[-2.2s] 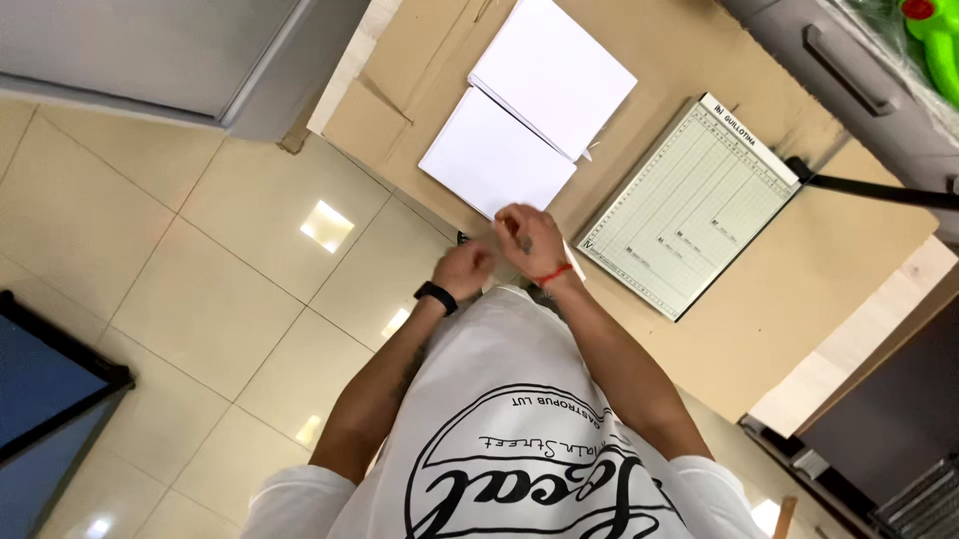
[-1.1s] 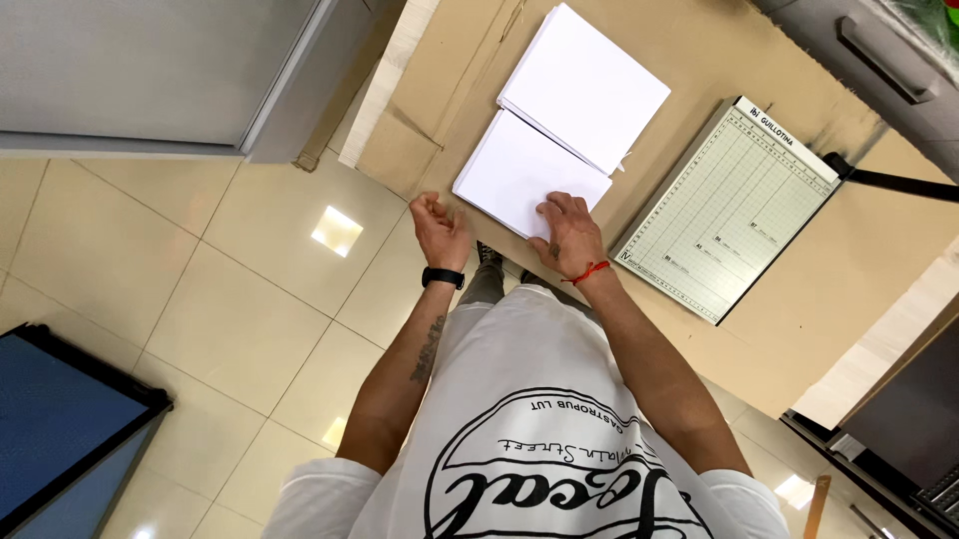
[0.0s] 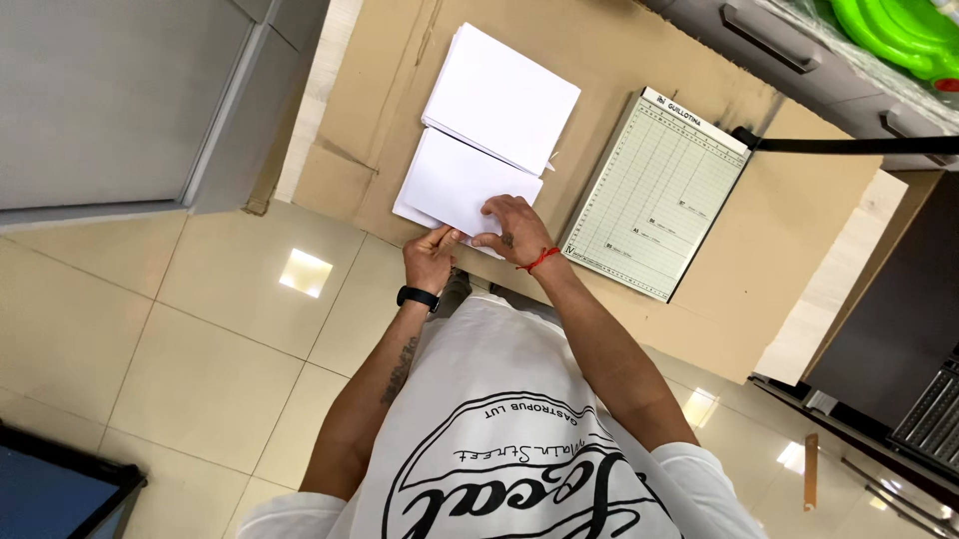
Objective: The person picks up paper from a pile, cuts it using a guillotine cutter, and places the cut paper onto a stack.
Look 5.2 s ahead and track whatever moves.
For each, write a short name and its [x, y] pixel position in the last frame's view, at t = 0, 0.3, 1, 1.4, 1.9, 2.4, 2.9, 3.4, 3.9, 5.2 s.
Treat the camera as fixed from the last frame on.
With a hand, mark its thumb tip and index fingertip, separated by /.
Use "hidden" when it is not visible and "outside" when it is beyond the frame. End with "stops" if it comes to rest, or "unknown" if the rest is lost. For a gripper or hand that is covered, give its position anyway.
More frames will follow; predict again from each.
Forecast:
white paper sheets: [469, 184] [471, 184] [476, 184] [476, 183] [475, 186] [469, 184] [470, 192] [548, 221] [715, 231] [765, 210]
left hand: [456, 229]/[452, 221] [457, 228]/[454, 219] [461, 226]/[456, 216] [460, 227]/[457, 216] [455, 229]/[455, 219] [454, 224]/[454, 218] [445, 219]/[450, 229] [510, 246]/[509, 257] [632, 208]/[639, 186] [690, 209]/[695, 190]
right hand: [470, 243]/[480, 214] [469, 242]/[483, 212] [472, 237]/[483, 208] [471, 236]/[482, 208] [475, 228]/[482, 210] [465, 229]/[478, 211] [481, 212]/[499, 215] [574, 258]/[572, 258] [720, 268]/[719, 267] [759, 236]/[763, 230]

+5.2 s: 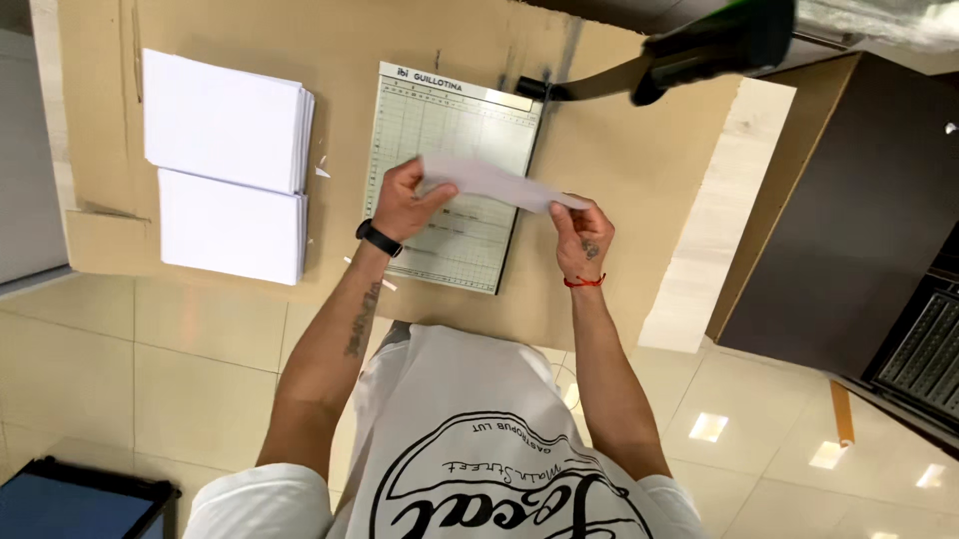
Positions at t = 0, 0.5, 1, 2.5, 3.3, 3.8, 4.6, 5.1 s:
white paper sheets: [499, 184] [447, 185] [503, 185] [530, 173] stops
left hand: [454, 191]/[453, 167] [414, 181]/[430, 171] [464, 175]/[456, 126] [500, 189]/[510, 153] [501, 188]/[512, 152] [501, 187]/[511, 150] [502, 187]/[513, 152] [508, 188]/[522, 154]
right hand: [553, 202]/[557, 194] [505, 197]/[504, 193] [556, 207]/[559, 204] [570, 189]/[574, 188] [571, 188]/[575, 186] [571, 185]/[574, 184] [569, 188]/[571, 187] [609, 179]/[624, 168]

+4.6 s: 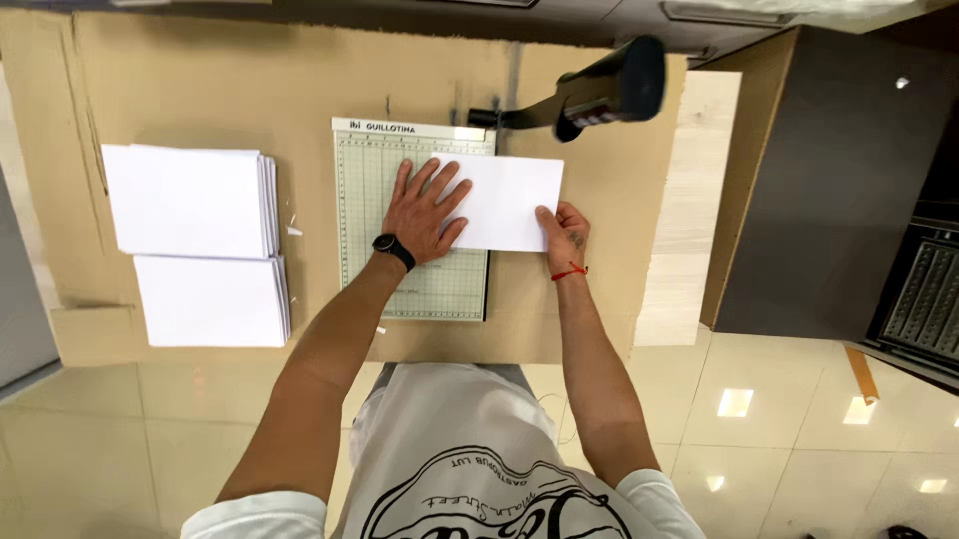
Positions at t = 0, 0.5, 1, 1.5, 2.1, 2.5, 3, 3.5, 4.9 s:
white paper sheets: [496, 202] [492, 205] [488, 202] [496, 199] [502, 200] [501, 202] [518, 209] [529, 201] [529, 201]
black guillotine blade arm: [566, 108] [566, 108] [505, 257] [508, 245] [519, 255] [568, 119] stops
left hand: [469, 218]/[473, 182] [474, 217]/[482, 183] [474, 218]/[483, 182] [485, 220]/[494, 187] [481, 221]/[492, 188] [484, 224]/[498, 187] [513, 243]/[519, 201] [398, 345]/[396, 321] [231, 353]/[214, 338]
right hand: [536, 205]/[538, 205] [566, 197]/[580, 184] [502, 340]/[520, 358] [477, 363]/[487, 367] [588, 345]/[500, 332] [541, 215]/[529, 212] [533, 229]/[536, 228] [432, 287]/[446, 286] [253, 340]/[235, 313]

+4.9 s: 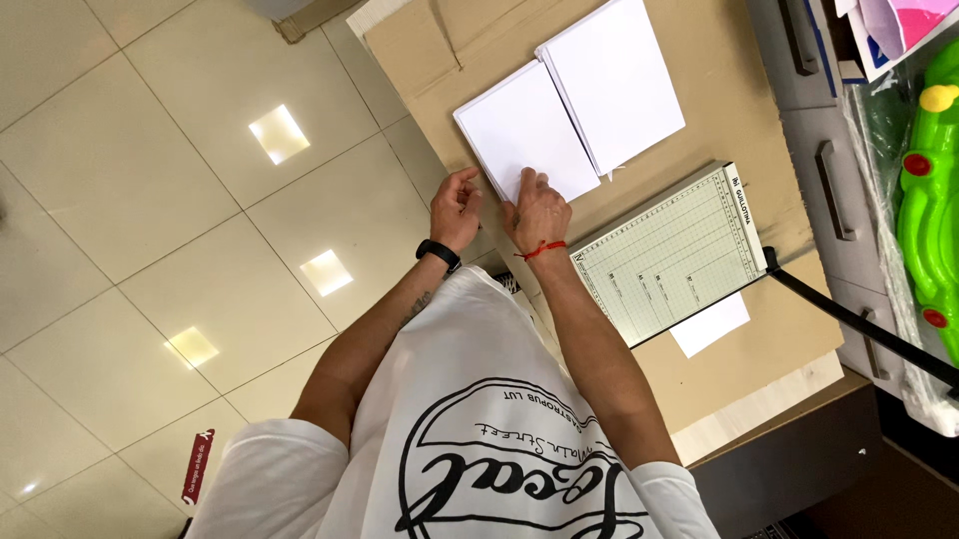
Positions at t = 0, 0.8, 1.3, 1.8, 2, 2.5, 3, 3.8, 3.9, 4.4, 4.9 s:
white paper sheets: [524, 138] [524, 139] [527, 145] [613, 228] [659, 278] [703, 316] [706, 314] [710, 313] [710, 312] [715, 317] [723, 321]
left hand: [475, 191]/[476, 168] [476, 188]/[477, 169] [501, 164]/[495, 167] [582, 239]/[572, 252] [630, 279]/[617, 288] [692, 323]/[697, 308] [692, 301]/[720, 290] [690, 306]/[721, 290] [691, 306]/[721, 289] [691, 309]/[723, 294] [696, 313]/[728, 301]
right hand: [506, 207]/[524, 179] [512, 202]/[526, 172] [516, 210]/[529, 184] [605, 297]/[604, 293] [639, 334]/[631, 328] [684, 354]/[683, 353] [693, 350]/[692, 350] [702, 350]/[703, 349] [701, 349]/[702, 349] [709, 351]/[709, 352] [715, 358]/[712, 361]

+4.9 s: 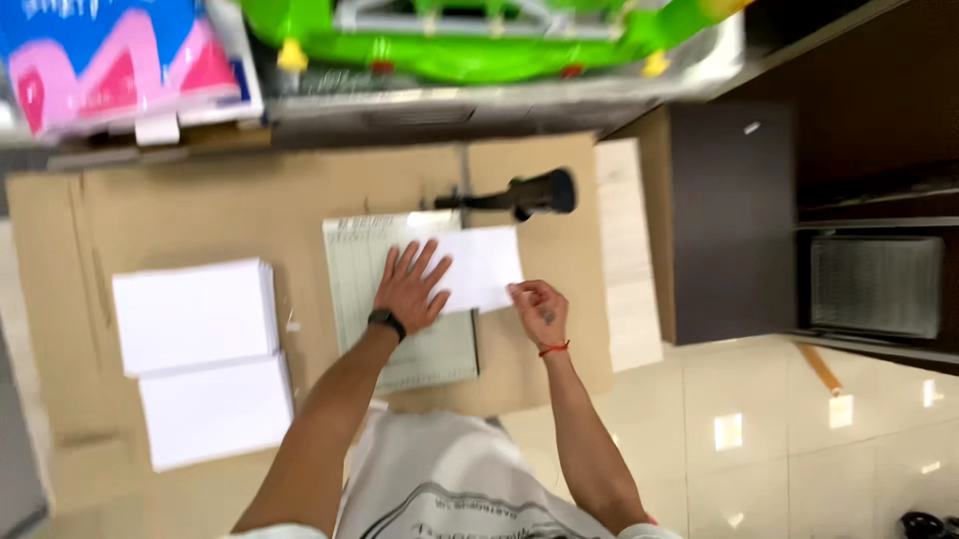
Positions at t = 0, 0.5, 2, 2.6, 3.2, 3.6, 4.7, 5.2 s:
white paper sheets: [469, 269] [466, 267] [481, 269] [501, 275] [495, 265] stops
black guillotine blade arm: [512, 199] [496, 265] [514, 199] stops
left hand: [451, 290]/[453, 255] [450, 288]/[451, 252] [465, 290]/[470, 250] [506, 304]/[506, 261] [410, 411]/[412, 396] [301, 461]/[301, 450] [231, 456]/[212, 443] [226, 418]/[245, 415]
right hand: [509, 287]/[515, 287] [505, 291]/[533, 306] [535, 251]/[510, 227] [514, 286]/[516, 287] [385, 371]/[399, 363] [278, 431]/[260, 409] [254, 439]/[231, 409] [252, 444]/[232, 415]

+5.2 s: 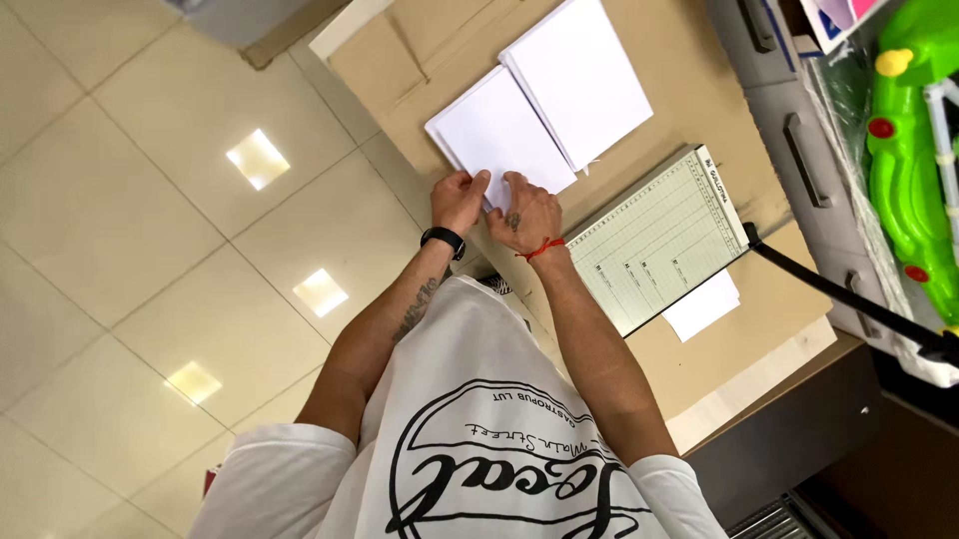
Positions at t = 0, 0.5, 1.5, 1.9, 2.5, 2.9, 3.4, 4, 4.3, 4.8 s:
white paper sheets: [503, 142] [529, 179] [694, 293] [697, 290] [698, 288] [697, 288] [692, 287] [712, 294] [708, 287] [710, 286]
black guillotine blade arm: [860, 304] [860, 304] [860, 304] [860, 304] [860, 304] [860, 304] [860, 304] [958, 355] [852, 376] [677, 309]
left hand: [488, 173]/[485, 183] [499, 208]/[501, 221] [687, 282]/[714, 272] [683, 284]/[713, 270] [685, 286]/[716, 269] [688, 286]/[717, 269] [690, 290]/[723, 274] [699, 291]/[721, 277] stops
right hand: [496, 215]/[503, 180] [562, 274]/[561, 263] [697, 329]/[697, 329] [702, 327]/[701, 327] [707, 325]/[706, 325] [706, 325]/[706, 325] [699, 325]/[699, 325] [957, 369]/outside [828, 398]/[820, 418] [596, 363]/[597, 369]

